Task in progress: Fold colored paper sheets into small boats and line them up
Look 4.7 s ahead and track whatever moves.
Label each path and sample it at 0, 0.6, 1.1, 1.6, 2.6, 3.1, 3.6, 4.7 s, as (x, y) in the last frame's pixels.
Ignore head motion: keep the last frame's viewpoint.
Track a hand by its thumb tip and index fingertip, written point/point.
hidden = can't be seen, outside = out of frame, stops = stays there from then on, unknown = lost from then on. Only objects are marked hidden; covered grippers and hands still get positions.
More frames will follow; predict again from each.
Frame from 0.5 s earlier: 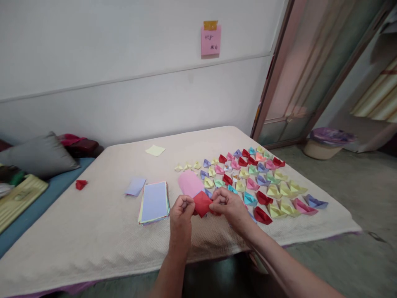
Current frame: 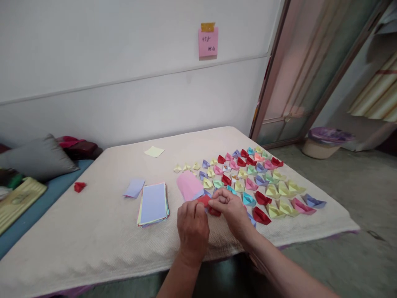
red paper boat: (207, 204) (200, 199) (199, 206) (200, 208) (208, 204) (204, 204) (206, 212) (203, 209)
left hand: (202, 209)/(205, 208) (200, 205)/(197, 201) (196, 206)/(196, 203) (195, 209)/(197, 207) (206, 208)/(207, 207) (206, 208)/(204, 206) (203, 209)/(203, 208) (208, 213)/(209, 207)
right hand: (210, 200)/(215, 199) (207, 199)/(207, 199) (205, 204)/(204, 203) (209, 207)/(203, 208) (209, 205)/(210, 205) (210, 204)/(208, 208) (208, 208)/(211, 217) (208, 205)/(209, 205)

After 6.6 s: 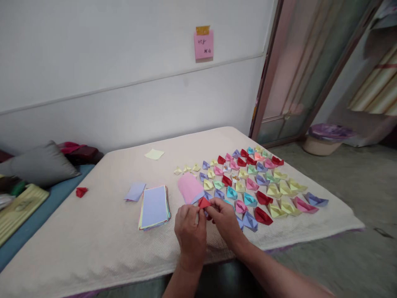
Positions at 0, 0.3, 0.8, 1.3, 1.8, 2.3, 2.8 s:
red paper boat: (203, 204) (203, 203) (202, 208) (201, 212) (201, 214) (203, 216) (201, 214)
left hand: (201, 210)/(205, 213) (202, 209)/(205, 207) (197, 207)/(200, 204) (196, 209)/(192, 206) (198, 213)/(194, 205) (202, 217)/(200, 207) (201, 213)/(199, 206)
right hand: (206, 208)/(206, 210) (206, 206)/(207, 211) (207, 208)/(206, 212) (206, 212)/(206, 215) (207, 215)/(205, 216) (207, 216)/(208, 220) (206, 209)/(207, 211)

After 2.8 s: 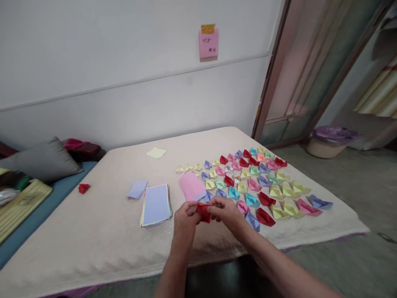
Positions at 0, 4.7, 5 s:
red paper boat: (203, 213) (215, 208) (215, 208)
lavender paper sheet: (156, 204) (162, 189) (189, 190)
left hand: (204, 212)/(202, 205) (148, 193)/(156, 185) (165, 196)/(175, 187)
right hand: (208, 208)/(210, 210) (190, 221)/(185, 227) (200, 195)/(193, 196)

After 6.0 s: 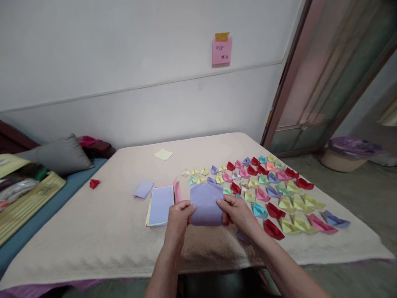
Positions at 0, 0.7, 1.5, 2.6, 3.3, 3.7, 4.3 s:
left hand: (197, 204)/(194, 214) (198, 204)/(187, 192) (197, 202)/(197, 211) (204, 207)/(206, 215) (213, 211)/(213, 214) (200, 204)/(199, 207) (195, 201)/(197, 203)
right hand: (217, 200)/(225, 212) (220, 204)/(222, 185) (215, 204)/(213, 193) (215, 202)/(217, 206) (217, 202)/(223, 195) (210, 213)/(210, 197) (213, 206)/(215, 188)

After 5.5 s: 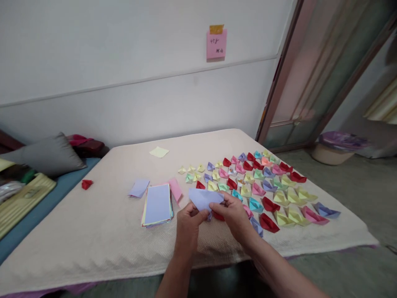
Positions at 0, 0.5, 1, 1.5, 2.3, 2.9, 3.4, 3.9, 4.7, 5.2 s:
lavender paper sheet: (205, 199) (205, 200) (208, 202) (207, 201) (204, 202) (205, 204) (205, 203) (205, 203) (206, 206) (205, 208)
left hand: (209, 210)/(209, 206) (207, 210)/(207, 207) (210, 214)/(211, 209) (209, 212)/(209, 208) (198, 203)/(193, 194) (197, 207)/(189, 207) (192, 206)/(193, 205) (198, 208)/(196, 202) (199, 206)/(199, 207) (197, 204)/(197, 205)
right hand: (210, 204)/(213, 201) (213, 205)/(209, 193) (213, 207)/(216, 199) (212, 205)/(215, 201) (212, 204)/(214, 204) (213, 203)/(213, 203) (217, 203)/(213, 205) (213, 203)/(211, 202) (214, 200)/(215, 203) (214, 199)/(216, 205)

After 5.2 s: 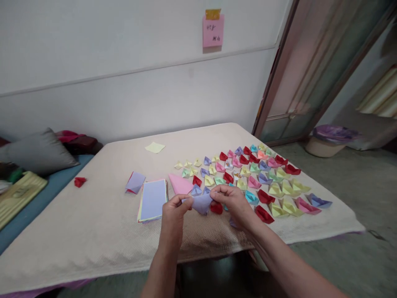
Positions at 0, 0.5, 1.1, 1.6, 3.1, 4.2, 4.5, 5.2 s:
lavender paper sheet: (202, 203) (205, 212) (199, 201) (197, 202) (195, 204) (200, 206) stops
left hand: (193, 198)/(193, 200) (199, 203)/(199, 205) (191, 199)/(190, 197) (190, 197)/(185, 193) (187, 195)/(191, 198) (188, 196)/(187, 194) (193, 200)/(191, 198) (190, 199)/(193, 199)
right hand: (210, 193)/(212, 199) (204, 207)/(205, 212) (206, 198)/(208, 205) (203, 200)/(205, 207) (201, 200)/(201, 207) (201, 201)/(204, 206) (201, 203)/(204, 208) (200, 204)/(202, 209)

